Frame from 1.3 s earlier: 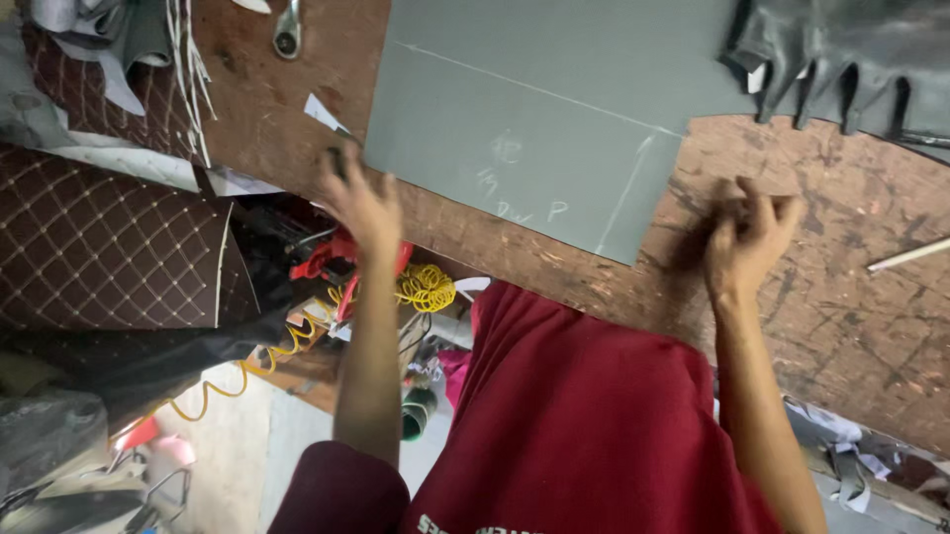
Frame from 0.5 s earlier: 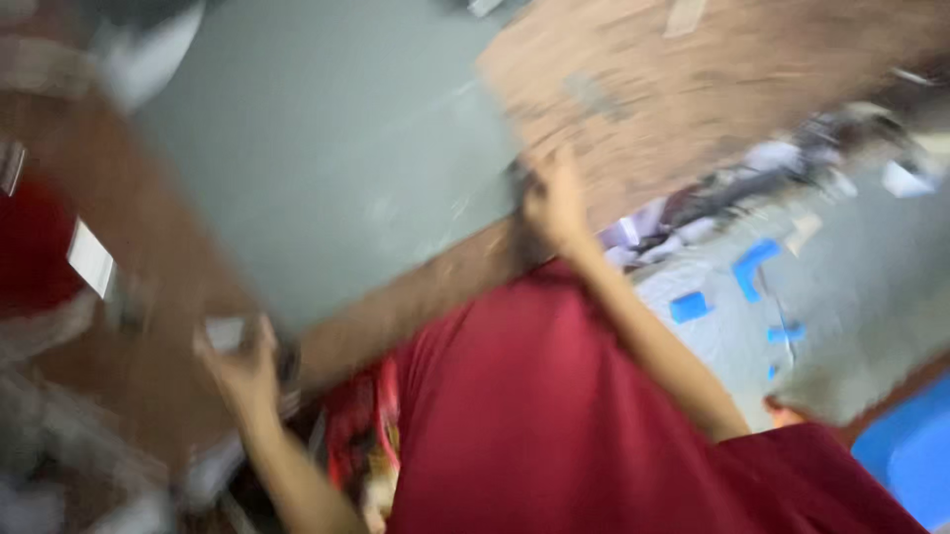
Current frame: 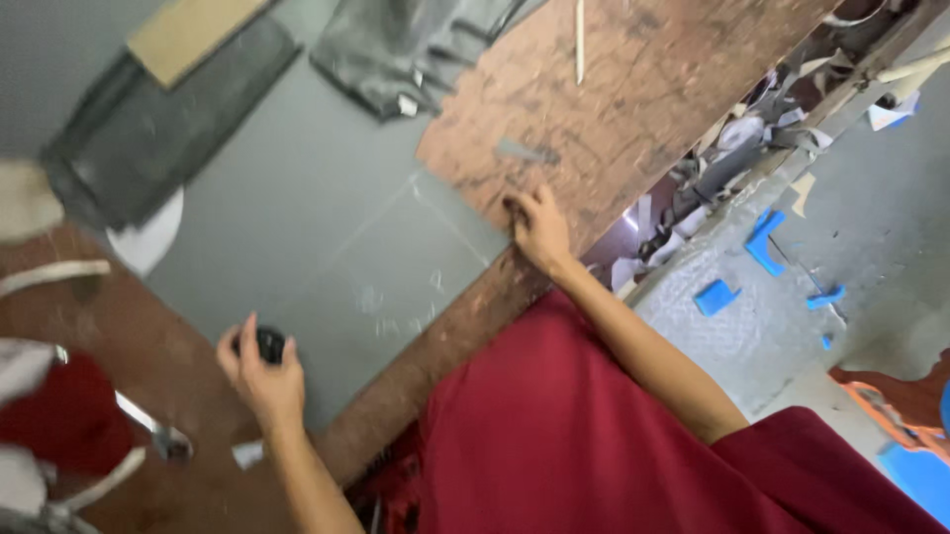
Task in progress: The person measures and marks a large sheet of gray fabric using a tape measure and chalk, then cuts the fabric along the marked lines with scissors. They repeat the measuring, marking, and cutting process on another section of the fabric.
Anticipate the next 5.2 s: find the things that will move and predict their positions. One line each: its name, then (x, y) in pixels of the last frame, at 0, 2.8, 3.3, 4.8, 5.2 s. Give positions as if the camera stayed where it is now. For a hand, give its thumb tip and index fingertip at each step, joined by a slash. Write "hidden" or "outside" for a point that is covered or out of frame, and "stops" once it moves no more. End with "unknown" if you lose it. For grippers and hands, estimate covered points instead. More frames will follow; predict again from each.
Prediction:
black tape measure: (264, 346) (354, 273) hidden hidden hidden
black-handled tailor's scissors: hidden (526, 319) (512, 306) (464, 252) (464, 252)
right hand: (515, 211)/(505, 194) (557, 353)/(546, 349) (538, 342)/(530, 336) (485, 287)/(481, 279) (487, 289)/(485, 285)

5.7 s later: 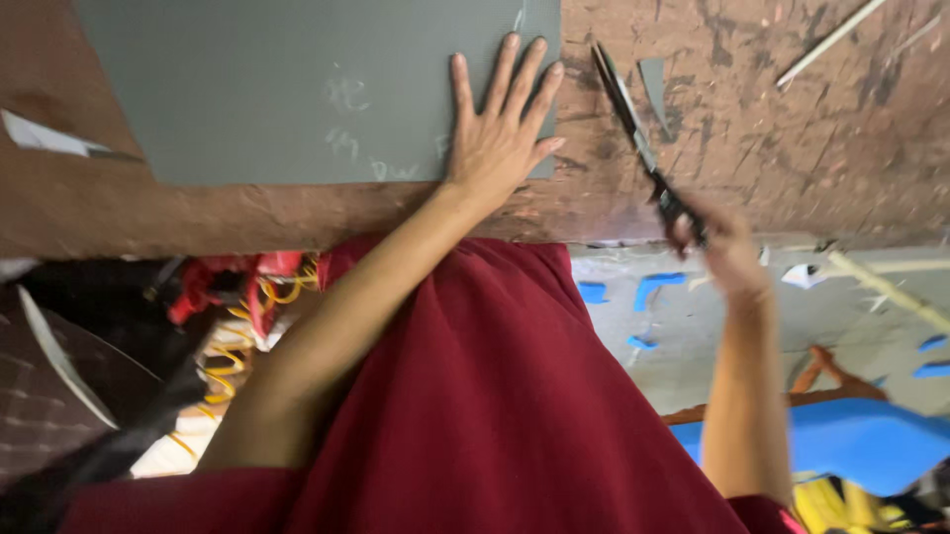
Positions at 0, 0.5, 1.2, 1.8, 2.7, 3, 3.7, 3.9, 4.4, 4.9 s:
black-handled tailor's scissors: (647, 160) (666, 5) outside outside outside outside outside outside outside (786, 58)
narrow gray fabric strip: hidden hidden hidden hidden hidden hidden hidden hidden (546, 88) (672, 177)
left hand: (566, 145)/(560, 65) (571, 122)/(561, 56) (573, 129)/(565, 62) (578, 131)/(572, 65) (574, 138)/(574, 72) (563, 144)/(570, 81) (562, 144)/(568, 89) (567, 136)/(566, 80) (537, 104)/(507, 49) (636, 152)/(651, 130)
right hand: (677, 227)/(664, 217) (759, 40)/(719, 28) (768, 22)/outside (698, 11)/outside (516, 0)/outside outside outside outside (647, 31)/(631, 54) (754, 139)/(739, 124)

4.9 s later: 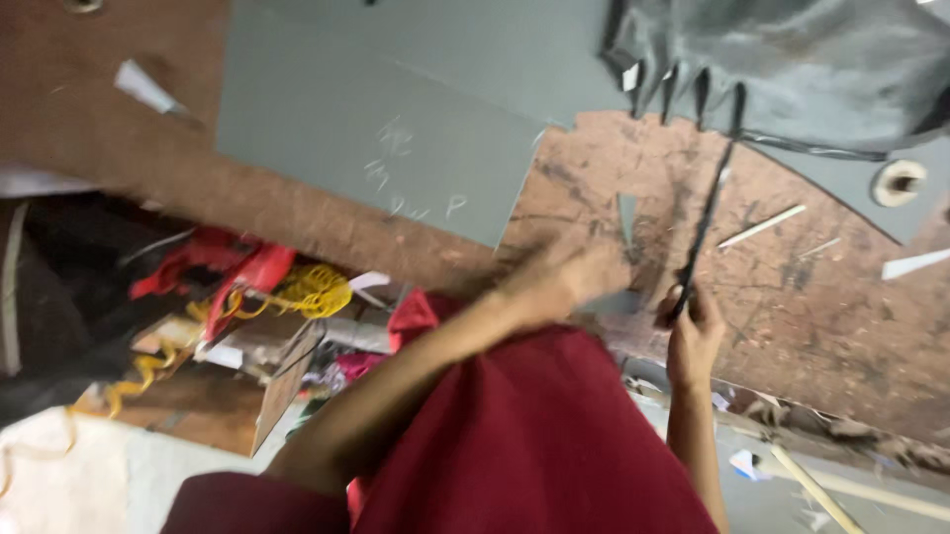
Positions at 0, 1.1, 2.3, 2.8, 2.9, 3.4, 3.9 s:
black-handled tailor's scissors: (701, 237) (766, 250) outside stops
large gray fabric sheet: (512, 37) (512, 37) (512, 37) outside (596, 2) (520, 135) (493, 159)
gray fabric panel with chalk lettering: (386, 141) outside (671, 62) stops
narrow gray fabric strip: (612, 303) (570, 309) stops
left hand: (588, 275)/(603, 261) outside (367, 50)/(352, 50) (379, 39)/(377, 56) (374, 51)/(368, 62) (330, 189)/(328, 204) (298, 230)/(299, 247)
right hand: (680, 294)/(673, 280) (714, 288)/(712, 281) (928, 213)/outside (889, 225)/(900, 229) (881, 232)/(884, 233) (796, 332)/(793, 339) (779, 370)/(777, 371)

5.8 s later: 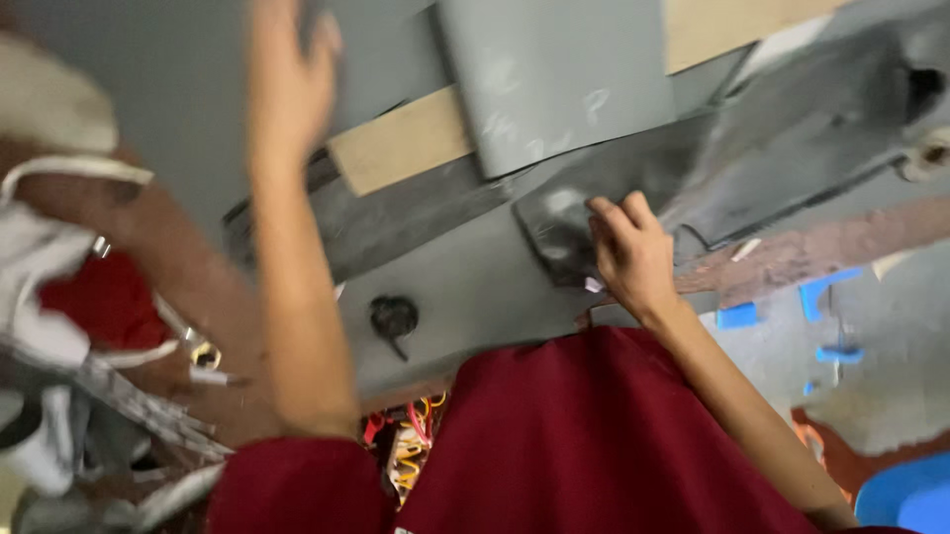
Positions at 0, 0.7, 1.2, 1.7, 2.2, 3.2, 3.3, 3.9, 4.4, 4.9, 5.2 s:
black tape measure: (393, 316) (393, 316) (393, 316) (393, 316) (404, 300) (417, 385) (417, 388) (407, 414) (390, 392) (404, 408) (439, 400)
dark gray oblong leather panel: hidden (129, 144) (228, 438) (283, 371) (258, 372) (207, 461) stops
left hand: (326, 69)/(297, 15) (41, 209)/(16, 190) (25, 532)/outside (261, 393)/(236, 386) (233, 380)/(220, 366) (427, 391)/(422, 362) (426, 387)/(422, 361) (397, 426)/(398, 398) (406, 422)/(384, 384) (389, 414)/(381, 402) (258, 334)/(252, 333)
right hand: (594, 230)/(590, 206) (502, 272)/(491, 257) (373, 397)/(336, 363) (404, 342)/(380, 305) (394, 318)/(401, 284) (408, 420)/(418, 381) (404, 422)/(409, 384) (401, 437)/(399, 395) (378, 409)/(384, 374) (399, 430)/(389, 392) (423, 373)/(440, 370)

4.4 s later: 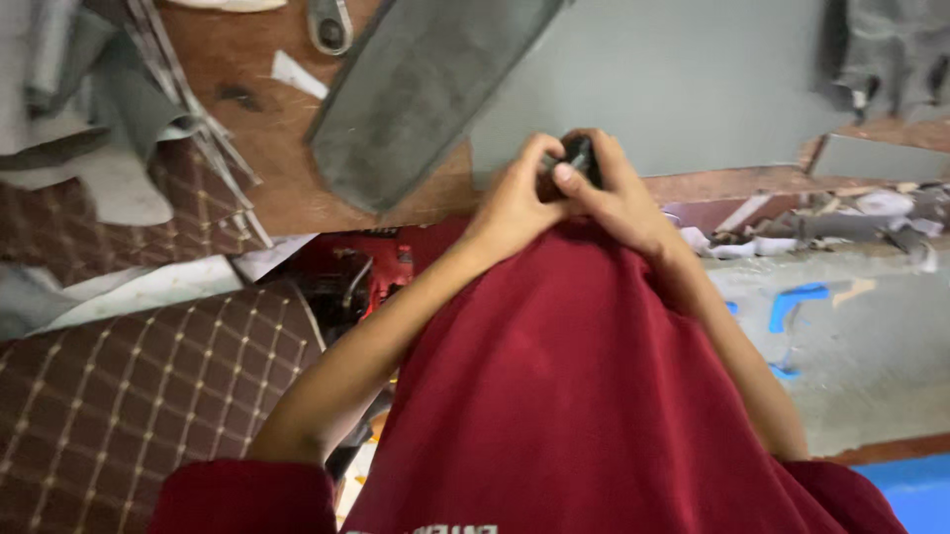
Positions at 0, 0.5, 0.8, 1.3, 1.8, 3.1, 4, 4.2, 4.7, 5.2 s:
black tape measure: (573, 160) (567, 196) (613, 199) (572, 196) (569, 203) (558, 206) (610, 202) (612, 206) (567, 228) (649, 235)
dark gray oblong leather panel: (423, 89) (423, 89) (423, 89) (423, 89) (423, 89) (423, 89) (450, 64) (450, 65) outside outside
left hand: (583, 204)/(565, 151) (546, 199)/(535, 186) (409, 34)/(396, 33) (373, 34)/(356, 21) (378, 41)/(361, 31) (376, 35)/(361, 28) (367, 59)/(360, 31) (361, 56)/(355, 34) (426, 44)/outside (631, 109)/(633, 73)
right hand: (560, 171)/(569, 138) (558, 219)/(544, 179) (589, 171)/(593, 184) (551, 170)/(559, 180) (548, 178)/(559, 191) (538, 187)/(546, 194) (622, 163)/(607, 183) (617, 164)/(606, 183) (567, 186)/(557, 197) (670, 183)/(650, 194)

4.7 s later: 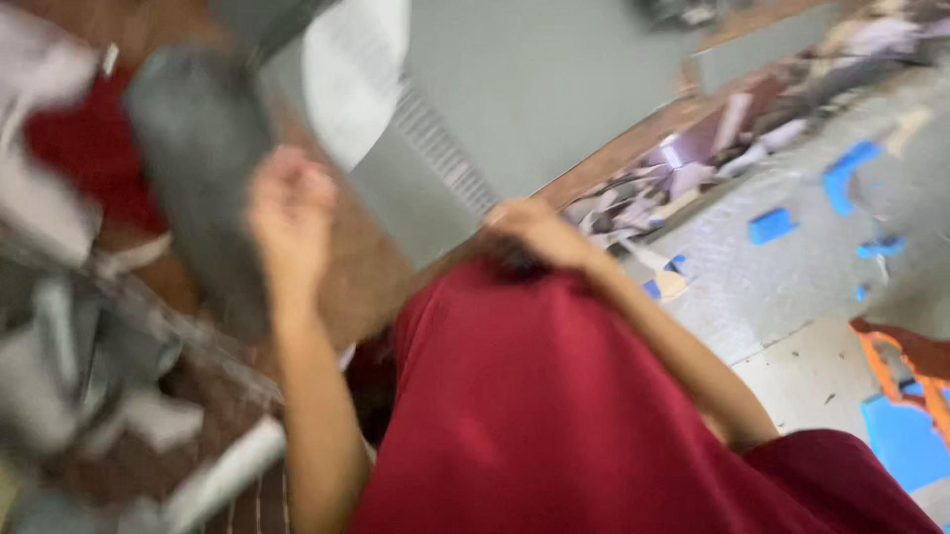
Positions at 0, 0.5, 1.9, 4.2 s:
black tape measure: (515, 255) (587, 225) outside (718, 66)
left hand: (310, 185)/(286, 153) (498, 138)/(485, 109) outside outside
right hand: (494, 221)/(494, 233) (577, 171)/(566, 190) outside (710, 19)/(693, 42)

